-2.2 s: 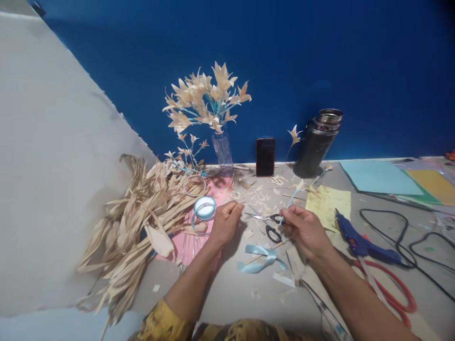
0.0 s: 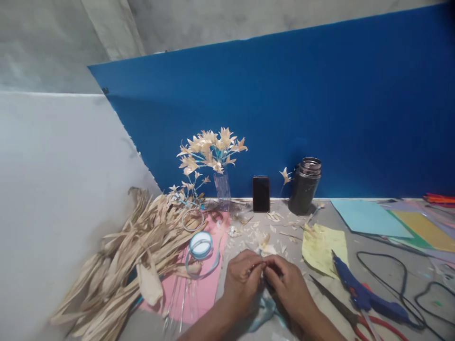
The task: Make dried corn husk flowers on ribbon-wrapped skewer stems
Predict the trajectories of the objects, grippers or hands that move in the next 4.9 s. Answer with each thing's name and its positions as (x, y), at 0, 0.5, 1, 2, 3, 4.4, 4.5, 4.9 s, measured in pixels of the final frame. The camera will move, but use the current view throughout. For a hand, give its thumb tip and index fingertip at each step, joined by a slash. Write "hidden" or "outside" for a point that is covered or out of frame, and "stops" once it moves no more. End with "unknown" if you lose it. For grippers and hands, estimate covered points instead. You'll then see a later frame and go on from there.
husk flower with blue-wrapped stem: (264, 256) (266, 196) (312, 210) (312, 217) stops
corn husk flower on skewer: hidden hidden hidden (282, 180) (266, 207) (267, 248) (269, 247) (337, 237)
corn husk flower on skewer: (285, 181) (285, 181) (285, 181) (283, 179) (268, 204) (270, 242) (271, 241) (266, 225)
left hand: (262, 266)/(271, 272) (271, 213)/(276, 217) (298, 217)/(303, 219) (279, 194)/(277, 194) (281, 231)/(276, 238) (267, 283)/(266, 294) (273, 289)/(270, 302) (252, 280)/(255, 284)
right hand: (265, 268)/(260, 272) (274, 259)/(269, 256) (273, 262)/(269, 266) (270, 269)/(264, 268) (277, 251)/(274, 264) (263, 272)/(260, 274) (265, 272)/(265, 280) (325, 254)/(322, 262)

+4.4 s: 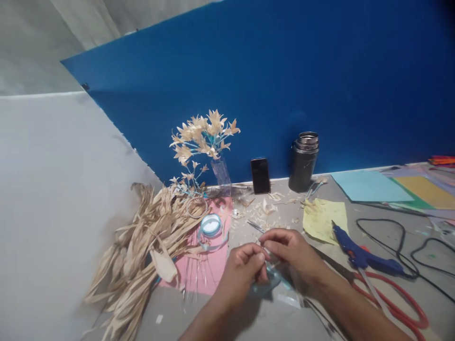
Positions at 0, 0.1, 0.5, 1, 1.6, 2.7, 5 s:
corn husk flower on skewer: (266, 223) (267, 222) (333, 206) (322, 218) (313, 214) (309, 218) (309, 211)
corn husk flower on skewer: (266, 216) (268, 215) (262, 201) (257, 188) (279, 161) (281, 172) (281, 172)
light blue ribbon strip: (274, 274) (274, 274) (274, 274) (274, 274) (274, 274) (281, 220) (304, 234)
left hand: (267, 252)/(267, 261) (272, 257)/(271, 268) (256, 252)/(259, 255) (259, 216)/(260, 215) (285, 174)/(284, 176) (272, 209)/(268, 210) (197, 230)/(203, 232)
right hand: (263, 243)/(260, 246) (264, 243)/(265, 250) (320, 222)/(319, 230) (314, 227)/(311, 240) (308, 230)/(307, 242) (305, 236)/(304, 247) (319, 218)/(326, 236)

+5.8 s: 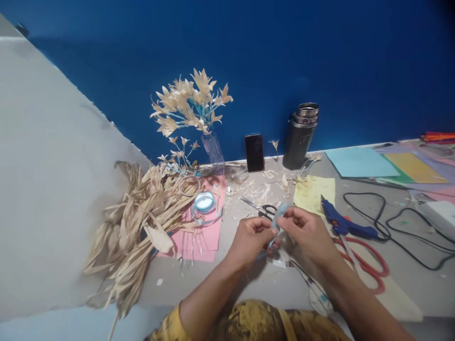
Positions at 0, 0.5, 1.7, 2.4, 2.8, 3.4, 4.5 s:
light blue ribbon strip: (279, 215) (284, 220) (272, 238) (265, 223) (261, 216) (267, 237) (278, 233)
left hand: (282, 232)/(278, 234) (275, 251)/(277, 240) (281, 219)/(274, 224) (261, 203)/(254, 209) (250, 204)/(245, 209) (271, 239)/(273, 243) (283, 229)/(275, 235)
right hand: (277, 217)/(285, 226) (287, 210)/(294, 222) (287, 214)/(280, 213) (286, 215)/(282, 222) (273, 225)/(278, 234) (275, 240)/(279, 248) (279, 218)/(281, 223)

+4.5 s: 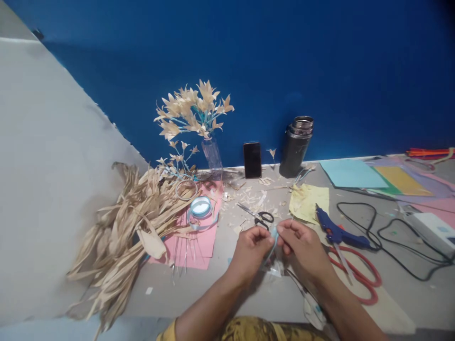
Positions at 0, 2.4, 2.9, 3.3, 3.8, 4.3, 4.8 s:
light blue ribbon strip: (274, 240) (290, 199) (290, 189) (299, 209) stops
blue hot glue gun: (335, 233) (353, 218) (352, 221) (351, 224) (329, 217) stops
left hand: (279, 236)/(271, 242) (288, 200)/(290, 201) (287, 190)/(290, 192) (292, 210)/(296, 202) (289, 211)/(295, 209) (288, 213)/(296, 213) (288, 214)/(295, 213)
right hand: (276, 225)/(277, 230) (342, 222)/(342, 219) unknown

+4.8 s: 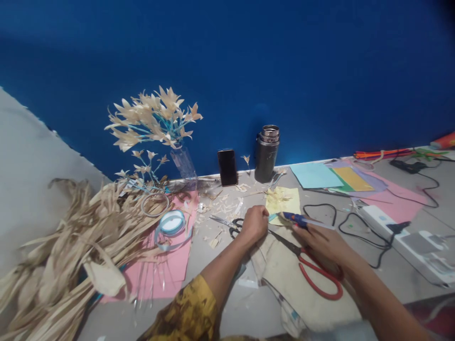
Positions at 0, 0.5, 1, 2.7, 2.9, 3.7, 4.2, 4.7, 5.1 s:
corn husk flower on skewer: (274, 199) (274, 199) (274, 199) (274, 199) (271, 199) (279, 196) (270, 204) (273, 207) (266, 212)
light blue ribbon strip: (272, 217) (271, 218) (272, 217) (303, 220) (322, 220) (277, 223) (263, 220) (266, 222) (264, 235)
blue hot glue gun: (297, 220) (301, 219) (305, 218) (303, 233) stops
left hand: (263, 220)/(270, 219) (263, 220)/(269, 217) (263, 220)/(270, 218) (284, 223)/(284, 225) (261, 208)/(266, 210) (267, 228)/(264, 231) (259, 240)/(259, 244) (260, 242)/(261, 247) (255, 226)/(251, 233)
right hand: (301, 231)/(293, 227) (297, 235)/(290, 233) (302, 235)/(298, 228) (310, 215)/(311, 219) (327, 216)/(328, 219) (279, 215)/(282, 222) (264, 216)/(266, 221) (269, 217)/(270, 224) (263, 221)/(264, 229)

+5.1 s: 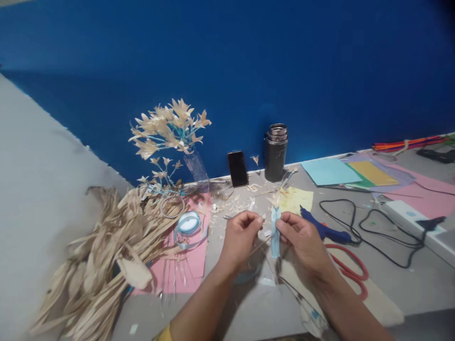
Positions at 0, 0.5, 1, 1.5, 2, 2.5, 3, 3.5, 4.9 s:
corn husk flower on skewer: (276, 210) (263, 216) (264, 217) (264, 218) (264, 220) (256, 218) (250, 217) stops
light blue ribbon strip: (275, 233) (266, 240) (266, 241) (266, 243) (266, 245) (262, 241) (256, 227) stops
left hand: (265, 224)/(262, 231) (263, 213)/(257, 220) (261, 214)/(257, 219) (263, 218)/(258, 223) (264, 220)/(258, 224) (262, 220)/(255, 225) (253, 215)/(245, 222) (253, 217)/(245, 224) (249, 223)/(253, 224)
right hand: (273, 219)/(275, 227) (264, 226)/(266, 233) (263, 225)/(265, 234) (264, 226)/(266, 236) (263, 229)/(265, 236) (262, 232)/(261, 236) (258, 233)/(261, 230) (261, 234)/(253, 236) (260, 235)/(257, 235)

